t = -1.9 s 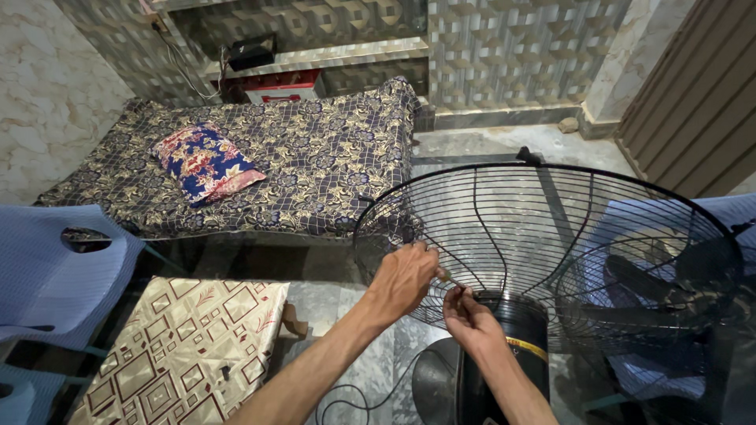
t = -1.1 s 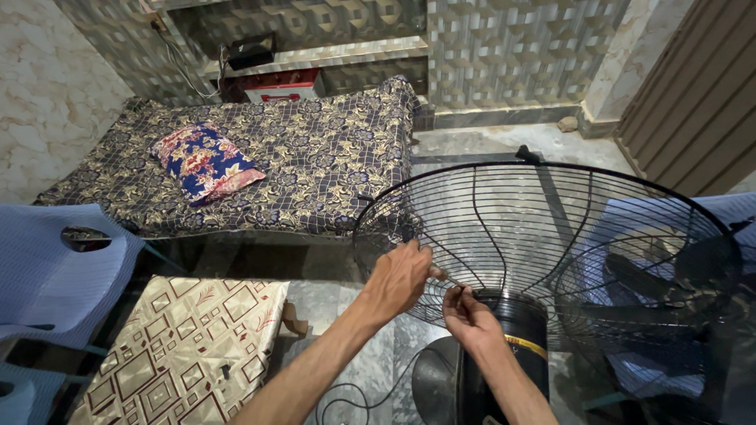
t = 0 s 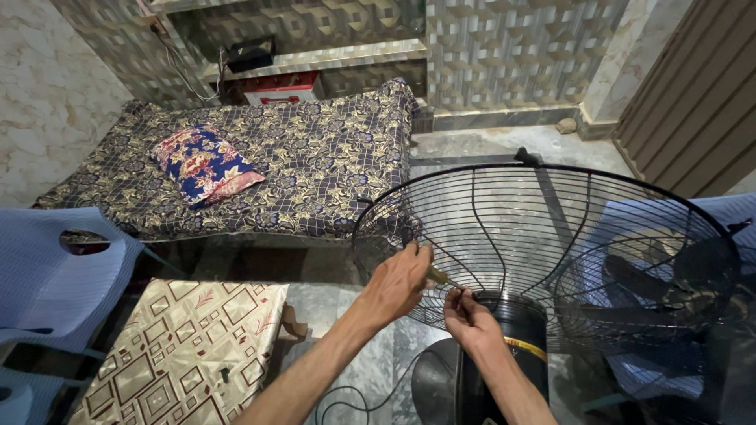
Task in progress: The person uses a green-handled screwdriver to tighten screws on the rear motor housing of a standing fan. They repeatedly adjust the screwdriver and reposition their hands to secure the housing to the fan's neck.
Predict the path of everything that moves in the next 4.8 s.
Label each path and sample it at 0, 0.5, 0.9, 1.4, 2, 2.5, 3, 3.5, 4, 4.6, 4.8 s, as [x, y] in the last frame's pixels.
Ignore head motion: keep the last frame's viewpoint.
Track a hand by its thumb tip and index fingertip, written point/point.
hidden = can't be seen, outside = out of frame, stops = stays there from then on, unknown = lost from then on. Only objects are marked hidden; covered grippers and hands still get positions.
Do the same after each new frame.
left hand: [430, 281]/[425, 257] [434, 275]/[423, 263] [430, 280]/[422, 261] [437, 274]/[419, 269] [446, 274]/[412, 273] [436, 281]/[423, 262] [439, 269]/[417, 271] [445, 265]/[423, 275] [442, 274]/[414, 267] [445, 269]/[418, 271] [437, 274]/[418, 270]

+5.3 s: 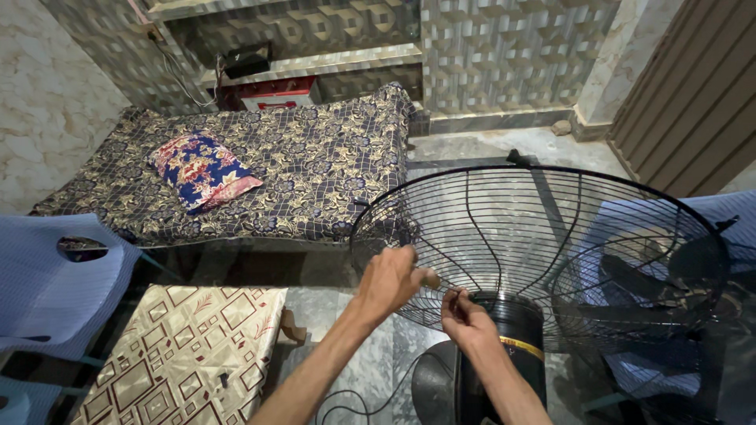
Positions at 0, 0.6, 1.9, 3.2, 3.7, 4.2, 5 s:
left hand: [430, 271]/[413, 269] [424, 279]/[425, 270] [432, 282]/[426, 266] [426, 278]/[427, 267] [422, 275]/[429, 266] [424, 279]/[435, 272] [432, 264]/[413, 272]

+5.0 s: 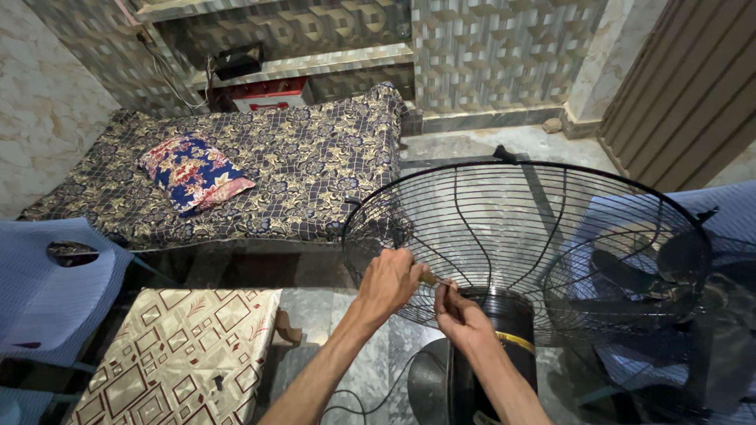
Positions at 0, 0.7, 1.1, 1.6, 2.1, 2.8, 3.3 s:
left hand: [424, 262]/[406, 270] [422, 263]/[407, 271] [424, 265]/[409, 270] [432, 270]/[412, 271] [431, 271]/[426, 263] stops

